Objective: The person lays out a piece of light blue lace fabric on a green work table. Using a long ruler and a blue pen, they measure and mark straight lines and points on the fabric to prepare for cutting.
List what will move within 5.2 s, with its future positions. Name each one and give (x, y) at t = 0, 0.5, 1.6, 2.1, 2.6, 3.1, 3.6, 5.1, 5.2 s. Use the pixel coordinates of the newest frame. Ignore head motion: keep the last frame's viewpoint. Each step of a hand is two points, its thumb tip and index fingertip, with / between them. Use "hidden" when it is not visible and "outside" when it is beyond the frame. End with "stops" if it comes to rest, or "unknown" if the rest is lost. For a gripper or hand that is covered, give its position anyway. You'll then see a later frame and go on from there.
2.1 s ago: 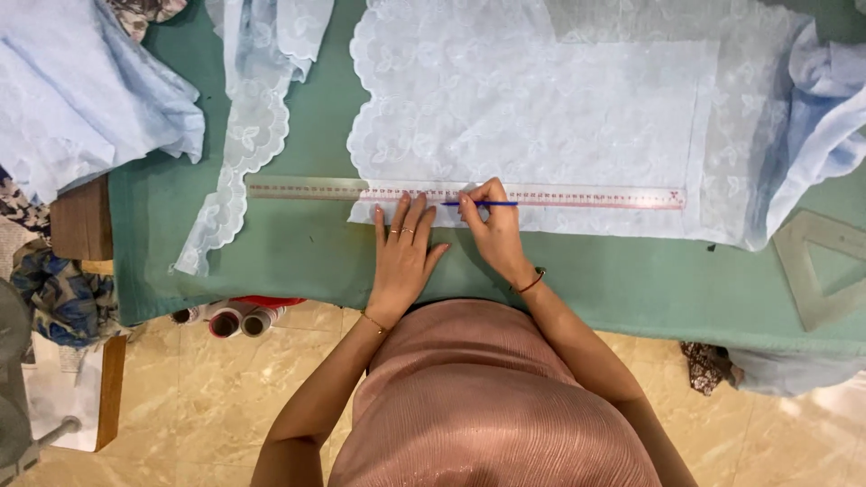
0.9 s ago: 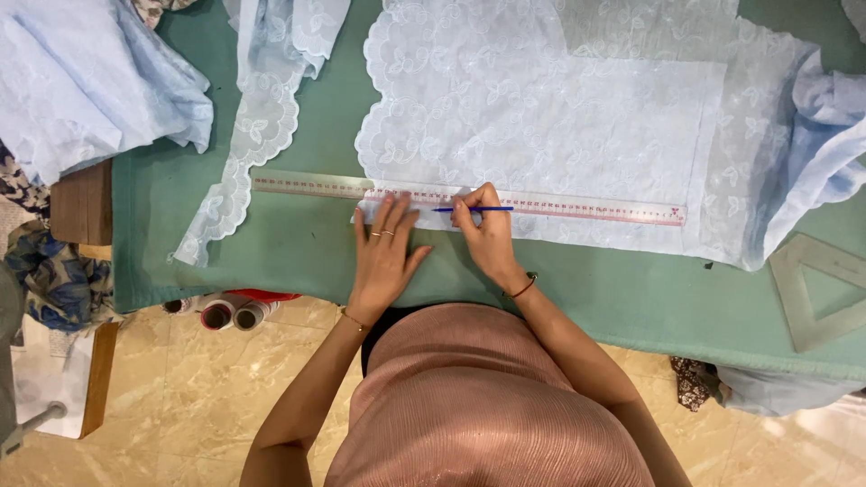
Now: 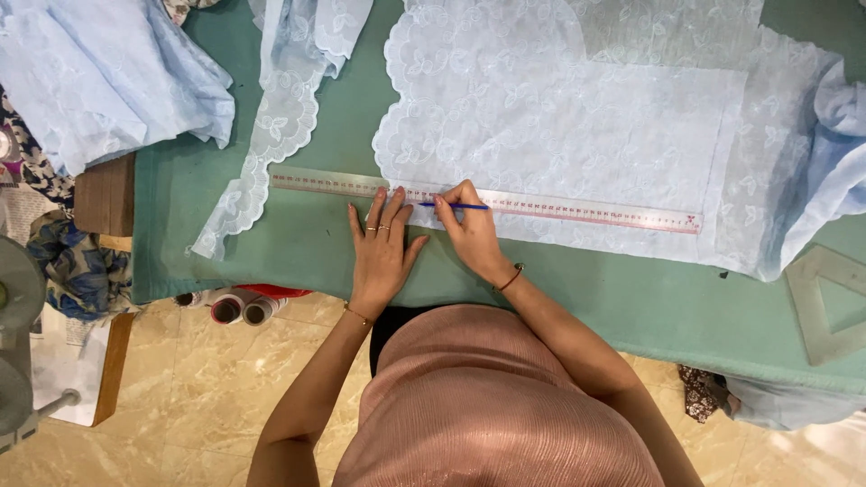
long clear ruler: (486, 200) (483, 200) (503, 200) (521, 50) (537, 46) (543, 47) (540, 47) (517, 42) (516, 41)
blue pen: (453, 206) (452, 205) (600, 241) (720, 164) (706, 120) (702, 123) (705, 124) (778, 86) (778, 84)
left hand: (426, 239)/(408, 208) (425, 238)/(407, 207) (457, 195)/(444, 180) (486, 37)/(472, 30) (489, 37)/(477, 28) (485, 32)/(474, 20) (482, 35)/(472, 24) (487, 30)/(477, 16) (487, 30)/(477, 15)
right hand: (437, 200)/(447, 204) (436, 200)/(445, 205) (597, 221)/(584, 211) (716, 150)/(718, 146) (686, 108)/(701, 108) (683, 110)/(707, 101) (688, 109)/(708, 101) (770, 68)/(753, 86) (769, 67)/(752, 85)

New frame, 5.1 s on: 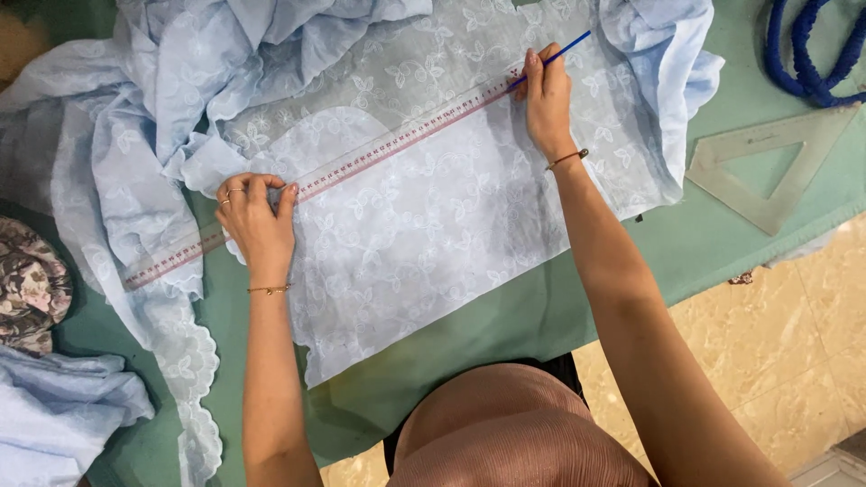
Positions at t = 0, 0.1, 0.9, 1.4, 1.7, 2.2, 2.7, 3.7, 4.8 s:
long clear ruler: (327, 177) (326, 178) (326, 178) (322, 181) (320, 181) (319, 181) (313, 183) (305, 192) (294, 208)
blue pen: (549, 60) (547, 59) (540, 56) (440, 112) (426, 117) (420, 118) (385, 138) (303, 188) (264, 213)
left hand: (296, 190)/(279, 188) (296, 190)/(279, 188) (296, 189)/(278, 188) (292, 193)/(274, 192) (289, 195)/(271, 194) (290, 193)/(272, 194) (284, 197)/(268, 201) (250, 223)/(238, 220) (221, 258)/(194, 264)
right hand: (531, 53)/(532, 69) (530, 54)/(531, 70) (524, 52)/(526, 69) (416, 113)/(428, 127) (402, 118)/(416, 133) (400, 119)/(414, 132) (361, 141)/(372, 149) (277, 195)/(296, 197) (239, 222)/(260, 224)

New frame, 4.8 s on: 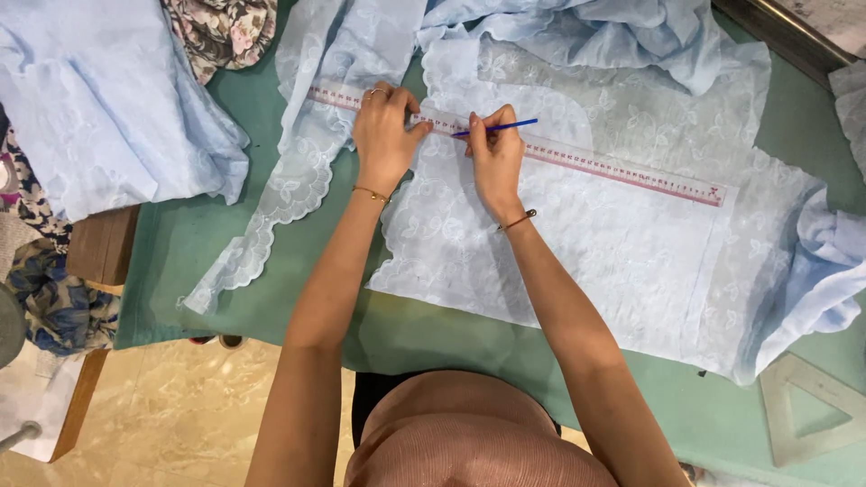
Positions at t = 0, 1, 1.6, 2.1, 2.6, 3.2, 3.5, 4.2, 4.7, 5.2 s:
long clear ruler: (514, 143) (517, 141) (534, 147) (576, 169) (703, 289) (692, 304) (683, 304) (686, 304) (678, 305) (681, 311)
blue pen: (495, 127) (495, 127) (594, 250) (674, 436) (647, 435) (643, 456) (637, 462) (650, 461) stops
left hand: (428, 127)/(413, 113) (433, 125)/(414, 111) (448, 130)/(434, 103) (471, 147)/(461, 140) (641, 386)/(635, 376) (678, 293)/(709, 253) (678, 290)/(704, 250) (679, 292)/(707, 239) (680, 291)/(707, 240) (677, 291)/(710, 248)
right hand: (474, 116)/(483, 131) (474, 116)/(484, 132) (569, 237)/(576, 243) (666, 407)/(653, 405) (628, 404)/(638, 429) (623, 430)/(643, 451) (619, 434)/(633, 457) (632, 432)/(645, 454) (634, 428)/(643, 454) (629, 424)/(649, 446)

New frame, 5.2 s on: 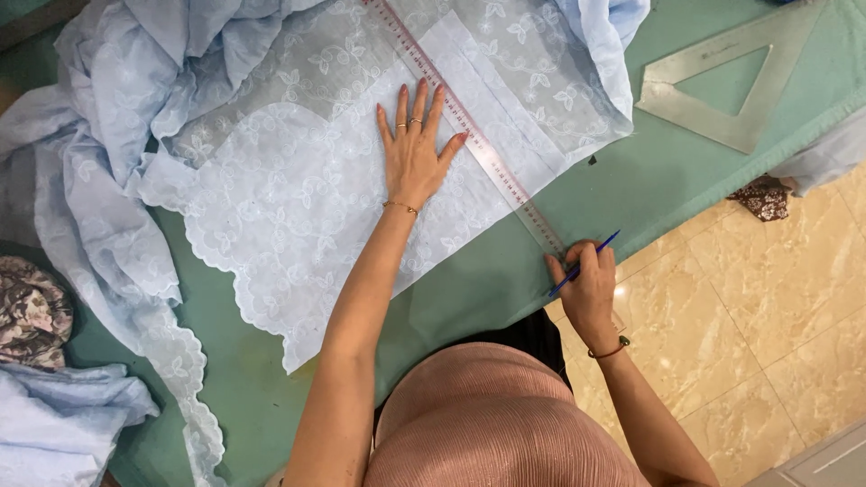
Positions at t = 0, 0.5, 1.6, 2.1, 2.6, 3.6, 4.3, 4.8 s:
blue pen: (583, 262) (584, 262) (582, 194) (557, 156) (555, 155) (439, 23) (574, 182) (547, 211)
left hand: (464, 138)/(438, 88) (464, 137)/(434, 90) (489, 159)/(433, 93) (496, 164)/(439, 85) (496, 164)/(437, 86) (492, 164)/(439, 89) (496, 162)/(438, 83) (489, 157)/(441, 92)
right hand: (547, 260)/(572, 259) (550, 257)/(573, 257) (564, 181)/(561, 185) (535, 152)/(535, 164) (533, 153)/(535, 162) (431, 31)/(438, 38) (554, 181)/(557, 187) (527, 236)/(551, 210)

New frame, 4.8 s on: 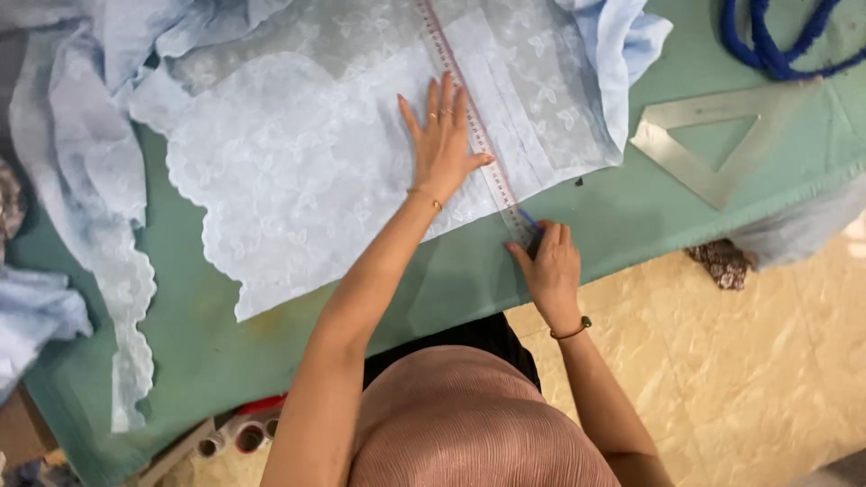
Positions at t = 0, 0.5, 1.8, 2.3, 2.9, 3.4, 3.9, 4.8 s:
long clear ruler: (474, 138) (469, 104) (373, 178) (373, 179) (386, 200) (386, 200) (381, 195) (351, 160)
blue pen: (533, 225) (532, 256) (419, 291) (416, 285) (366, 106) (354, 87) (408, 191) (424, 296)
left hand: (490, 163)/(457, 90) (432, 214)/(403, 177) (367, 164)/(339, 112) (372, 167)/(341, 111) (378, 191)/(341, 115) (380, 196)/(341, 114) (381, 198)/(339, 115) (367, 187)/(319, 132)
right hand: (509, 244)/(537, 224) (519, 242)/(530, 231) (414, 286)/(427, 257) (415, 285)/(428, 255) (363, 107)/(355, 98) (347, 83)/(342, 79) (394, 187)/(391, 189) (419, 296)/(421, 287)

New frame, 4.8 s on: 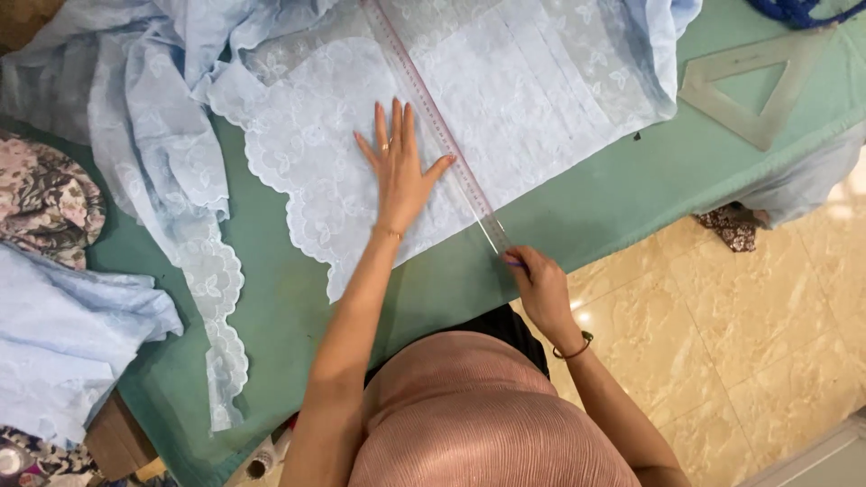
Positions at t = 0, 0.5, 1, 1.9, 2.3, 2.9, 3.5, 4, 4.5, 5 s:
long clear ruler: (436, 133) (371, 150) (355, 172) (364, 170) (363, 169) (357, 165) (357, 164) (360, 164) (361, 166) (334, 187)
blue pen: (514, 260) (470, 270) (458, 288) (458, 282) (458, 280) (382, 127) (378, 152) (460, 247) (447, 258) (445, 285)
left hand: (449, 158)/(406, 106) (370, 143)/(361, 123) (364, 160)/(316, 122) (381, 195)/(331, 122) (379, 196)/(333, 123) (376, 199)/(333, 125) (376, 205)/(331, 125) (378, 203)/(331, 120) (380, 196)/(332, 120) (307, 148)/(275, 125)
right hand: (509, 261)/(510, 252) (433, 286)/(438, 223) (424, 299)/(426, 243) (420, 296)/(425, 240) (421, 297)/(423, 239) (387, 124)/(375, 122) (378, 153)/(372, 152) (453, 249)/(452, 253) (432, 272)/(425, 261) (415, 298)/(400, 245)

